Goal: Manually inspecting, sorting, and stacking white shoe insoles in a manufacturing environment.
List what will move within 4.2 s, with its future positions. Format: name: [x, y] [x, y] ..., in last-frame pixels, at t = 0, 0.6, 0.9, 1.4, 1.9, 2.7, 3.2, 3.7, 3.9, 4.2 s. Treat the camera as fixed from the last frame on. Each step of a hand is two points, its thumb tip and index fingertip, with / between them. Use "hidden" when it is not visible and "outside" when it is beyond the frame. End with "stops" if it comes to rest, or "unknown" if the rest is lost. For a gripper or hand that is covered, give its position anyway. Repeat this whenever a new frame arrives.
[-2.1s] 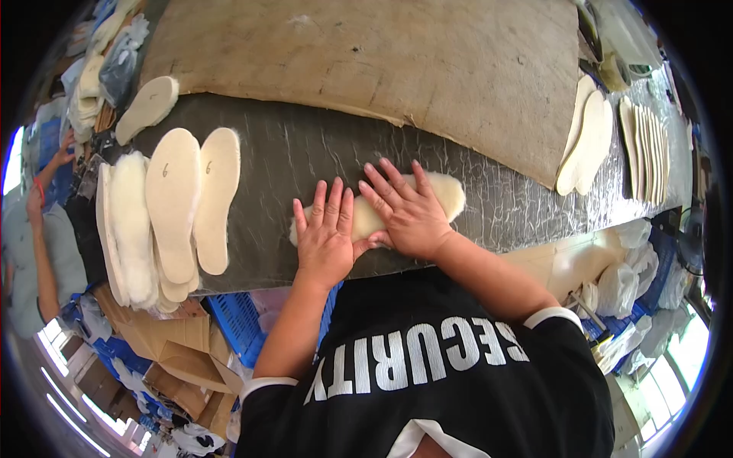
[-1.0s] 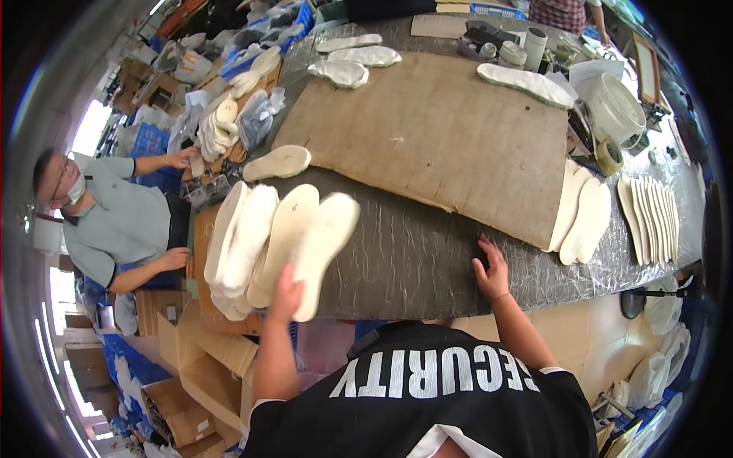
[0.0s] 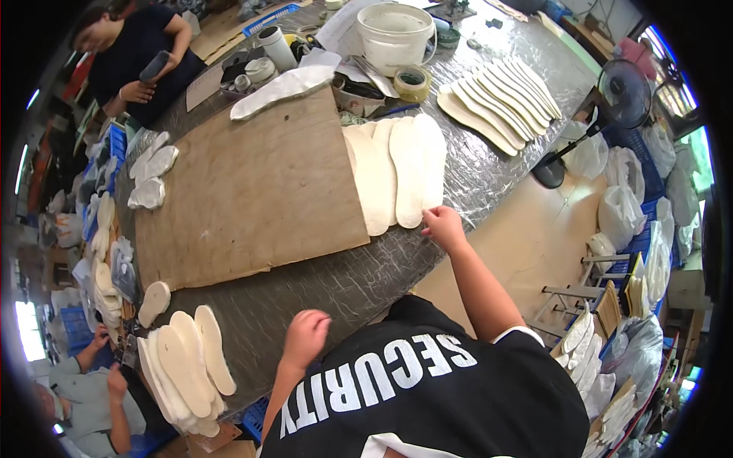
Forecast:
cream felt insole marked 6: [426, 168] [418, 150] [421, 162] [342, 303] [332, 313] [342, 314] [335, 313] [275, 393] [266, 416] [245, 435]
white fleece insole liner: [282, 92] [282, 92] [282, 92] [282, 92] [282, 92] [299, 84] [340, 82] [309, 318] stops
left hand: [325, 322]/[324, 319] [390, 228]/[379, 210] [396, 207]/[396, 198] [285, 340]/[283, 324] [270, 359]/[268, 350] [305, 351]/[299, 347] [308, 354]/[308, 348] [269, 426]/[265, 421] [262, 445]/[258, 440] outside/[238, 454]
right hand: [421, 212]/[423, 216] [429, 187]/[426, 187] [418, 210]/[415, 205] [388, 256]/[373, 253] [310, 176]/[312, 174] [259, 99]/[261, 96] [353, 70]/[351, 64] [283, 335]/[280, 334] [278, 354]/[275, 353] [281, 357]/[272, 358]

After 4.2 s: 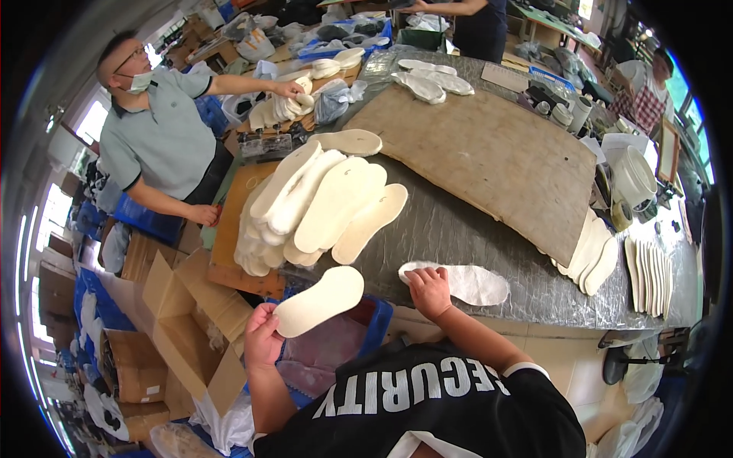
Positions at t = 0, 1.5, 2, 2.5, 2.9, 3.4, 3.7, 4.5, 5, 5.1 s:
cream felt insole marked 6: [320, 302] [415, 295] [468, 295] [454, 303] [467, 286] [472, 291] stops
left hand: [274, 317]/[276, 309] [375, 341]/[392, 319] [443, 329]/[437, 298] [432, 326]/[450, 286] [432, 309]/[447, 267] stops
right hand: [411, 285]/[405, 277] [437, 265]/[427, 259] [500, 281]/[480, 272] [487, 304]/[484, 291] [499, 321]/[502, 306] [491, 318]/[490, 301] stops

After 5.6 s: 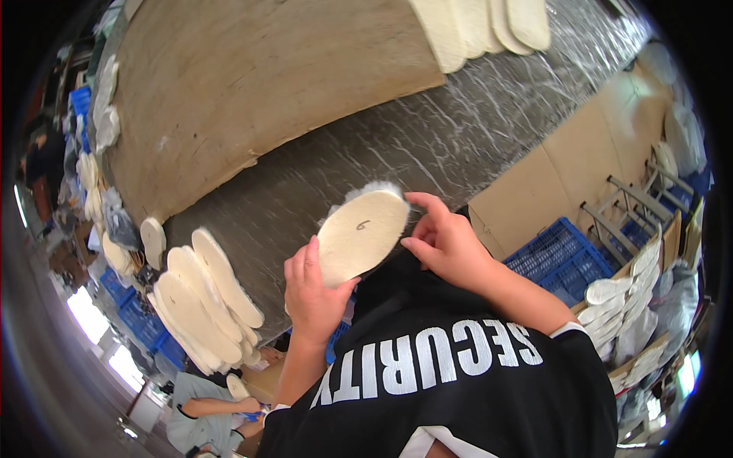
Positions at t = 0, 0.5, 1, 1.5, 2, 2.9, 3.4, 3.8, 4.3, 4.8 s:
cream felt insole marked 6: [356, 240] [359, 252] [359, 253] [358, 251] [347, 252] [326, 246] [321, 243] [320, 242] [316, 242] [322, 265]
white fleece insole liner: [369, 189] [369, 189] [362, 229] [366, 221] [342, 238] [337, 218] [333, 210] [333, 209] [329, 211] [337, 242]
left hand: [351, 282]/[313, 238] [364, 289]/[326, 248] [328, 272]/[321, 269] [327, 265]/[320, 262] [309, 273]/[296, 264] [306, 257]/[311, 254] [303, 258]/[309, 254] [303, 260]/[309, 253] [298, 268]/[301, 264] [293, 288]/[292, 289]
right hand: [408, 247]/[403, 204] [406, 269]/[371, 229] [414, 266]/[380, 225] [414, 272]/[375, 221] [388, 265]/[345, 226] [341, 263]/[289, 241] [342, 258]/[292, 235] [342, 259]/[294, 233] [334, 254]/[293, 206] [322, 266]/[303, 240]

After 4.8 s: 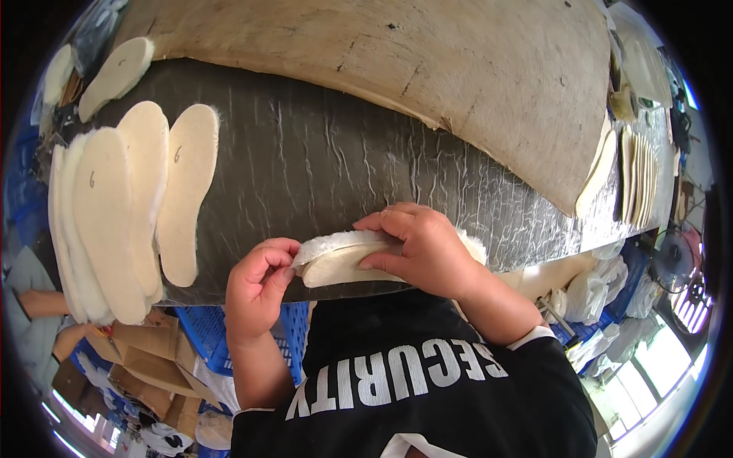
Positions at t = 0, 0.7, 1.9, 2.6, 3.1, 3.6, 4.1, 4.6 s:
cream felt insole marked 6: [364, 262] [387, 266] [416, 312] [370, 281] [357, 285] [354, 290] [353, 306] [366, 350]
white fleece insole liner: [355, 240] [332, 223] [411, 324] [388, 305] [368, 305] [354, 313] [349, 323] [374, 365]
left hand: [292, 267]/[291, 268] [298, 260]/[302, 261] [368, 304]/[362, 305] [351, 283]/[348, 289] [344, 303]/[325, 280] [340, 303]/[331, 291] [321, 328]/[304, 312] [348, 364]/[328, 378]
right hand: [366, 264]/[362, 224] [372, 232]/[368, 236] [333, 270]/[317, 277] [382, 290]/[390, 275] [375, 293]/[377, 281] [366, 299]/[368, 287] [377, 311]/[377, 305] [393, 335]/[385, 337]

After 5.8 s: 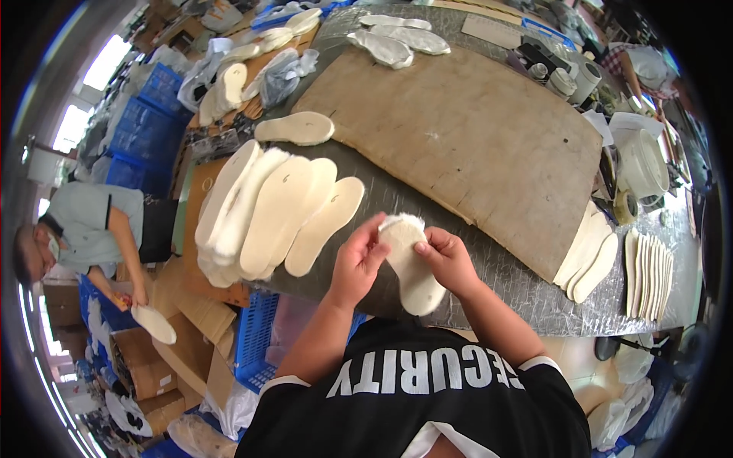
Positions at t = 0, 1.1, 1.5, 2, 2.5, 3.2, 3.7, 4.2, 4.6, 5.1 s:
cream felt insole marked 6: [412, 263] [414, 208] [408, 156] [254, 100] [286, 114] [282, 120] stops
white fleece insole liner: [403, 220] [413, 235] [431, 165] [269, 104] [294, 115] [290, 122] stops
thick cream fleece insole pair: [294, 128] [294, 128] [294, 128] [294, 128] [294, 128] [260, 86] [273, 130] [251, 192] [258, 188] [246, 201]
left hand: [386, 247]/[381, 232] [367, 217]/[379, 225] [345, 182]/[353, 175] [242, 112]/[245, 103] [271, 135]/[270, 115] [249, 73]/[239, 73] [224, 99]/[259, 112] [264, 189]/[244, 156] [307, 170]/[297, 150] [412, 173]/[419, 179]
right hand: [412, 246]/[411, 252] [464, 182]/[461, 178] [422, 186]/[422, 168] [456, 245]/[451, 242] [388, 202]/[383, 202] [378, 216]/[373, 217] [329, 193]/[341, 161] [384, 277]/[382, 257] [517, 287]/[512, 282] [568, 278]/[571, 272]

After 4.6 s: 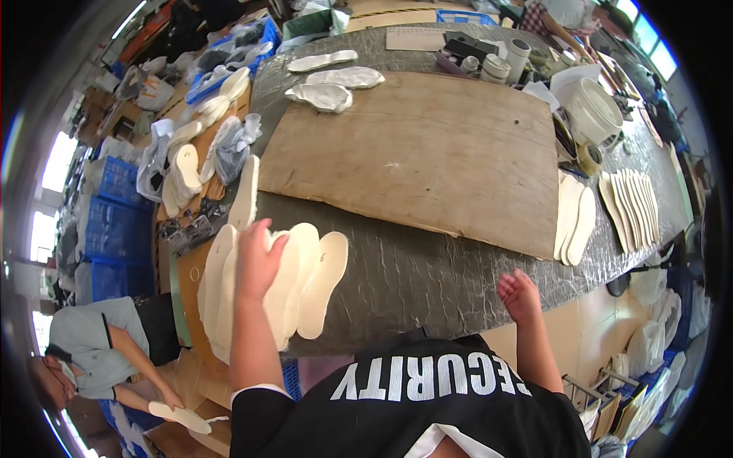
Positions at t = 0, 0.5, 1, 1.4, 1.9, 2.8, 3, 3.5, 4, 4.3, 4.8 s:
thick cream fleece insole pair: [246, 275] [240, 290] stops
large brown board: [412, 155] [421, 155] [420, 152] [420, 152] [420, 152] [420, 152] [420, 152] [420, 152] [424, 151] [421, 151] [559, 180]
cream felt insole: [582, 227] [582, 227] [582, 227] [582, 227] [582, 227] [569, 211] [596, 216] [621, 229] [455, 297] [437, 304] [437, 304]
left hand: [285, 242]/[268, 225] [381, 207]/[389, 210] [412, 262]/[416, 261] [418, 320]/[419, 317] [460, 319]/[455, 312] [527, 276]/[536, 258] [541, 278]/[544, 267] [571, 269]/[567, 254] [429, 332]/[437, 304] [396, 327]/[392, 303] [414, 241]/[425, 216]
right hand: [513, 272]/[507, 268] [556, 246]/[557, 239] [542, 309]/[537, 305] [533, 338]/[529, 338] [534, 355]/[533, 357] [553, 252]/[551, 249] [602, 251]/[603, 247] [609, 271]/[614, 271] [547, 198]/[536, 198] [544, 198]/[538, 188] [692, 295]/[688, 258]

